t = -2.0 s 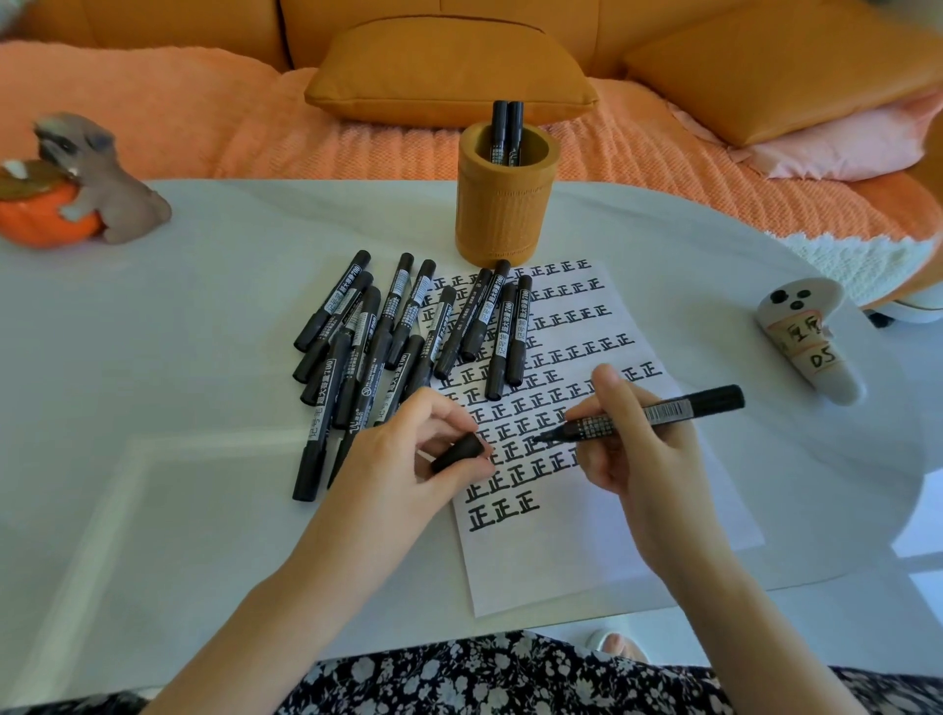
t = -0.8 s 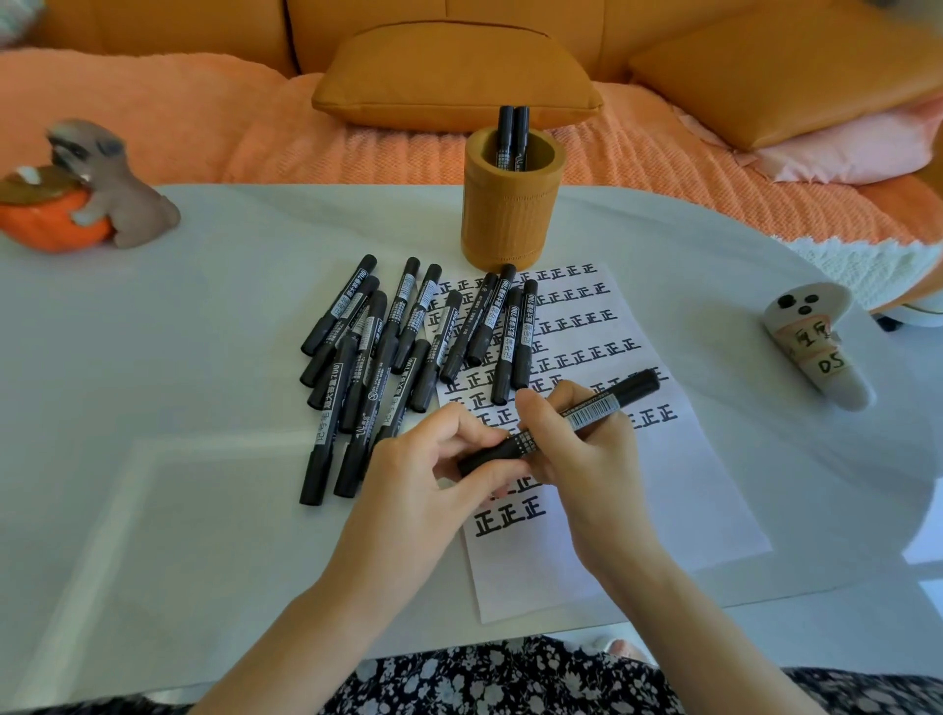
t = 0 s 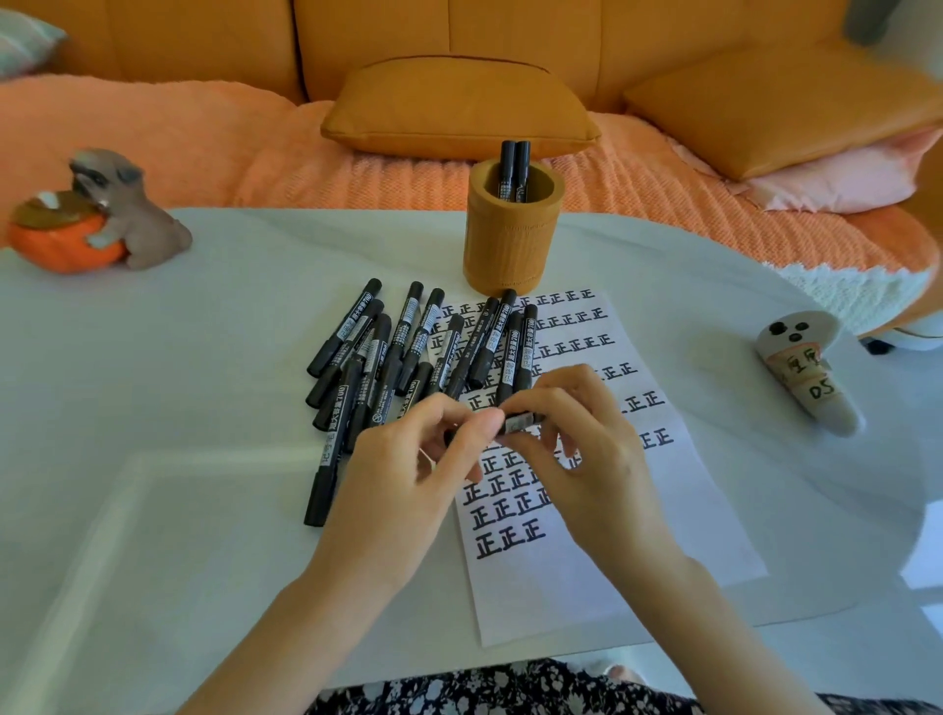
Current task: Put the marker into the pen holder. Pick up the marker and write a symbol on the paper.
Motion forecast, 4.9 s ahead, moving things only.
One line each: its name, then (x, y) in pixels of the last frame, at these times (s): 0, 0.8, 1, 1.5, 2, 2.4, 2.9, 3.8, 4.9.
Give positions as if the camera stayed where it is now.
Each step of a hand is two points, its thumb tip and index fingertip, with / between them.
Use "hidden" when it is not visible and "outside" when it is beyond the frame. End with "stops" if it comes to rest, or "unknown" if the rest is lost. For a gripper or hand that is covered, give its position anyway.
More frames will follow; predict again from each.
black marker: (513, 423) (554, 109) (535, 149) (539, 164) stops
black marker: (526, 351) (526, 351) (526, 351) (526, 351) (526, 351) (547, 354) (554, 436) (560, 445) (642, 482)
left hand: (501, 411)/(492, 449) (475, 413)/(483, 419) (473, 416)/(483, 421) (473, 415)/(483, 418) (477, 422)/(485, 424) (480, 424)/(488, 423) (533, 475)/(540, 449) (546, 468)/(549, 472) (503, 488)/(498, 465)
right hand: (505, 426)/(507, 411) (553, 113)/(585, 57) (533, 154)/(551, 125) (551, 250)/(558, 256) (520, 345)/(549, 358) (533, 352)/(555, 370) (513, 439)/(525, 468) (535, 432)/(541, 484) (569, 456)/(604, 502)

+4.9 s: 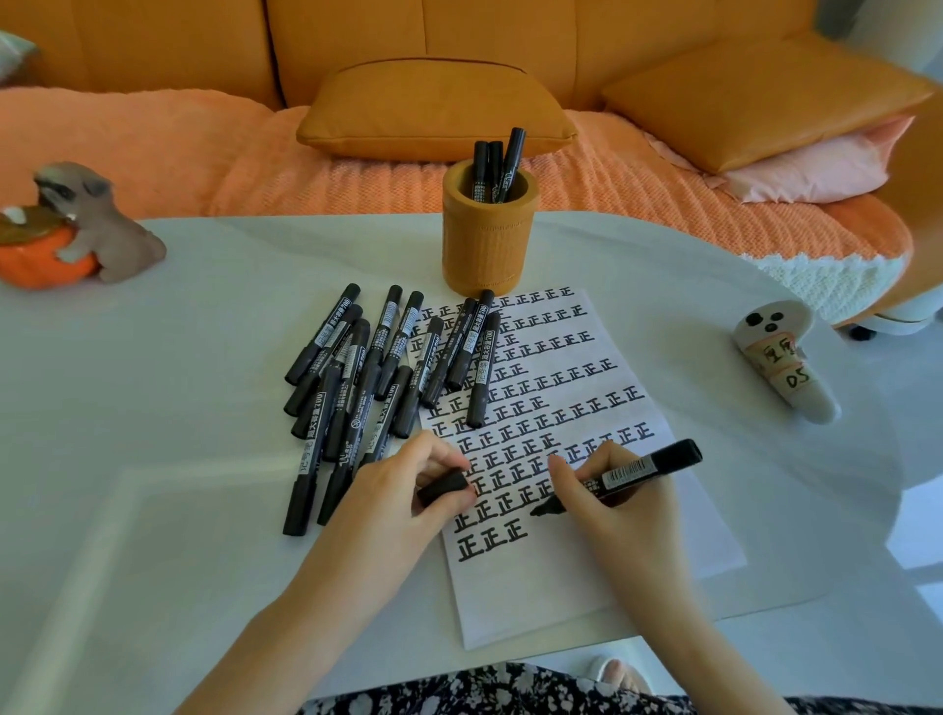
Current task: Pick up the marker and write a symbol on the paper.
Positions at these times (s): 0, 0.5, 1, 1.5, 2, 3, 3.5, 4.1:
right hand: (548, 454)/(584, 498) (549, 457)/(580, 498) (558, 459)/(593, 500) (554, 457)/(586, 500) (562, 470)/(595, 507) (550, 460)/(585, 502) (557, 473)/(592, 508) (551, 474)/(589, 514)

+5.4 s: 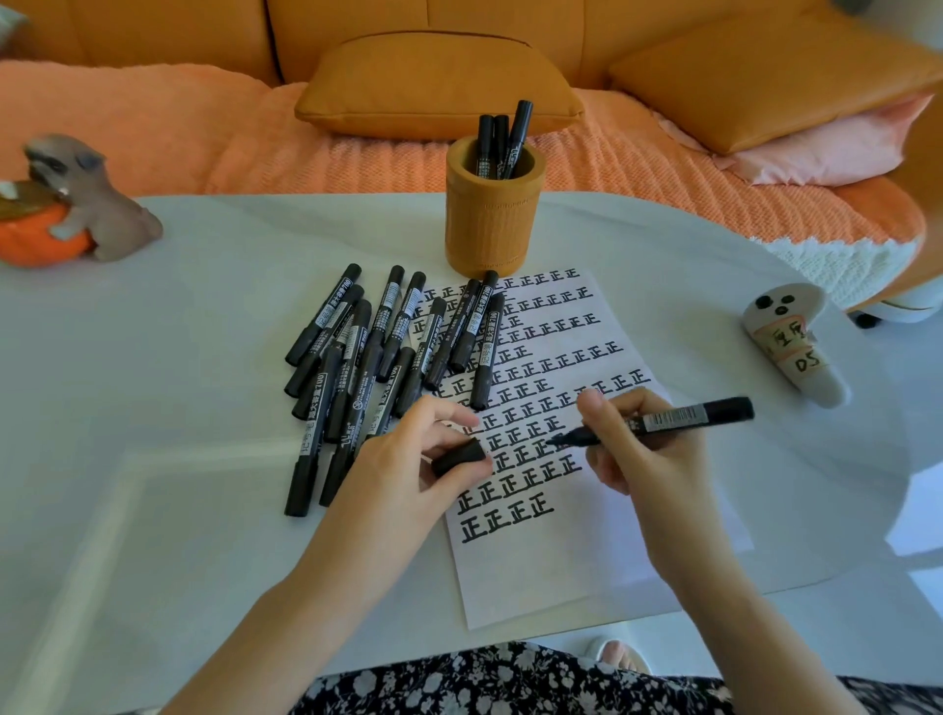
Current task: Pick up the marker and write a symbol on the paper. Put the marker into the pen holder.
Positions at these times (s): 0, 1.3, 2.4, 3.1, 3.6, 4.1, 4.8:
black marker: (651, 423) (559, 422) (518, 358) (530, 93) (508, 134) (496, 145) (496, 145)
left hand: (500, 462)/(488, 425) (528, 472)/(525, 454) (489, 400)/(486, 411) (468, 384)/(484, 408) (465, 381)/(484, 402) (459, 383)/(478, 401) (461, 394)/(482, 404)
right hand: (591, 391)/(596, 432) (523, 402)/(549, 439) (505, 369)/(509, 349) (534, 101)/(569, 21) (503, 145)/(508, 97) (512, 154)/(530, 105) (483, 353)/(522, 364)

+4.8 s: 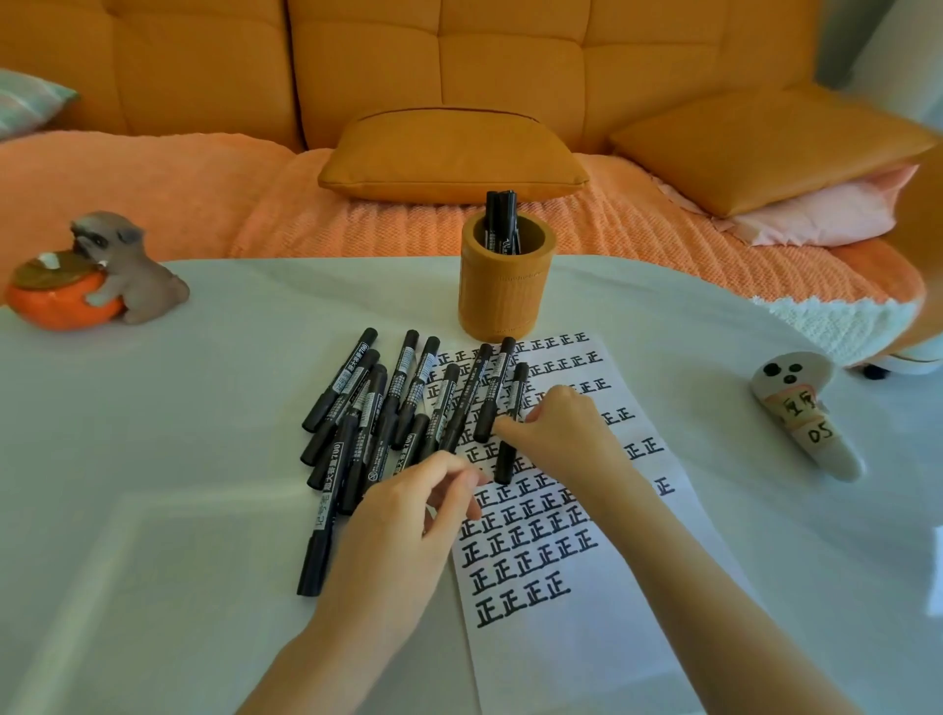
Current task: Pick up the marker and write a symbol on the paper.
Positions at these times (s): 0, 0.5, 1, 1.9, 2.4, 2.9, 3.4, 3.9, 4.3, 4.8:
black marker: (513, 422) (575, 453) (569, 507) (585, 530) (678, 532) (671, 545) (661, 549) (669, 545) stops
left hand: (478, 473)/(498, 482) (527, 516)/(512, 475) (532, 533)/(556, 515) (577, 548)/(583, 535) (501, 511)/(516, 480) (508, 528)/(498, 501) (509, 529)/(496, 503) stops
right hand: (497, 421)/(536, 434) (532, 478)/(541, 492) (528, 493)/(544, 526) (542, 495)/(568, 552) (606, 495)/(617, 529) (600, 507)/(635, 554) (588, 510)/(625, 554) (607, 510)/(645, 558) (595, 510)/(632, 557) (603, 521)/(637, 562)

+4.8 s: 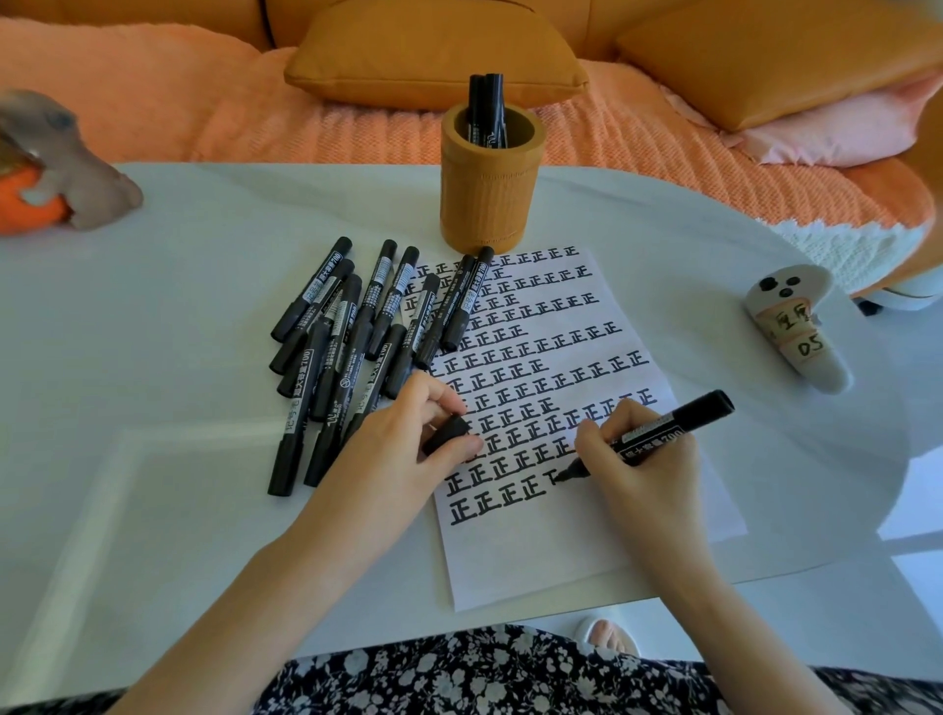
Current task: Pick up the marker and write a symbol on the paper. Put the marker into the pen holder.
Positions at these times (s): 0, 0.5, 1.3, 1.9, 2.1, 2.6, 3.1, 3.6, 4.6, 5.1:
black marker: (644, 436) (644, 437) (637, 440) (636, 440) (644, 437) (665, 421) (606, 395) (558, 402) (523, 360) (485, 363)
left hand: (485, 435)/(466, 412) (487, 436)/(468, 411) (488, 435)/(466, 412) (489, 436)/(468, 412) (488, 437)/(469, 411) (488, 440)/(473, 415) (517, 446)/(495, 409) (524, 450)/(502, 421) (501, 404)/(482, 379) (482, 372)/(471, 353)
right hand: (581, 427)/(613, 463) (580, 424)/(616, 460) (572, 433)/(607, 469) (572, 431)/(607, 467) (582, 433)/(617, 466) (588, 404)/(622, 448) (568, 361)/(589, 399) (520, 368)/(558, 412) (544, 303)/(541, 332) (480, 371)/(478, 347)

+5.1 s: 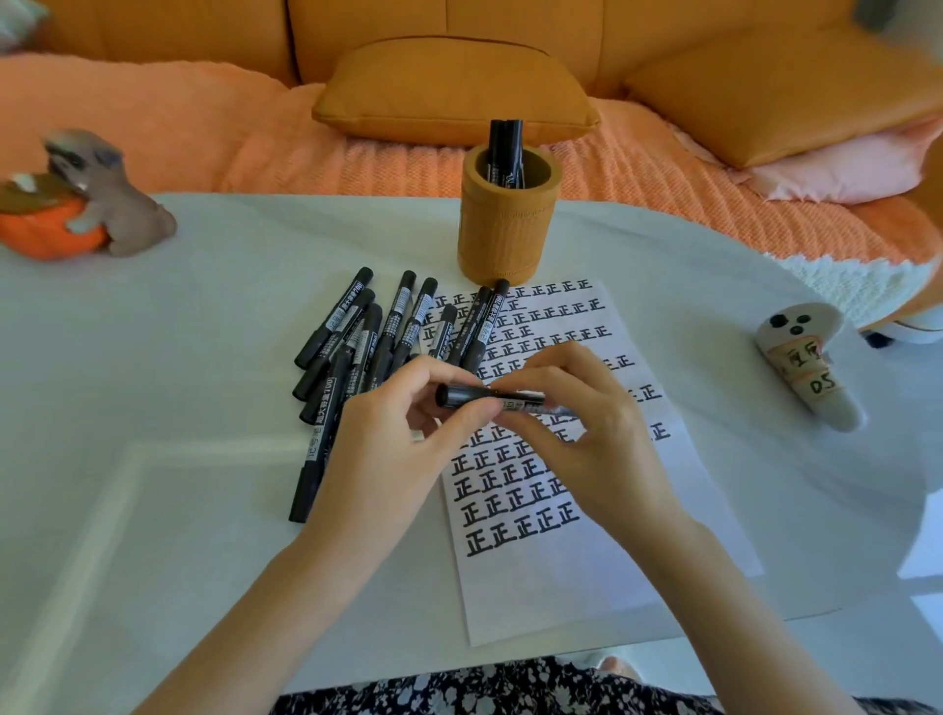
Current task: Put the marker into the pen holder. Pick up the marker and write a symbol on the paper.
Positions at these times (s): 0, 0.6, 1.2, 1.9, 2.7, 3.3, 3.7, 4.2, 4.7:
black marker: (508, 401) (584, 114) (544, 131) (536, 153) stops
black marker: (486, 326) (486, 326) (486, 326) (486, 326) (542, 351) (555, 403) (554, 403) (642, 391) (684, 452)
left hand: (502, 406)/(491, 387) (486, 386)/(486, 372) (480, 391)/(483, 376) (464, 386)/(468, 370) (497, 411)/(484, 379) (522, 433)/(533, 428) (539, 424)/(557, 431) (524, 438)/(541, 415) (513, 463)/(496, 430)
right hand: (498, 404)/(497, 380) (580, 104)/(589, 105) (539, 147)/(573, 71) (476, 311)/(501, 312) (499, 370)/(506, 387) (519, 387)/(546, 445) (524, 381)/(540, 437) (614, 370)/(588, 384) (603, 429)/(640, 472)

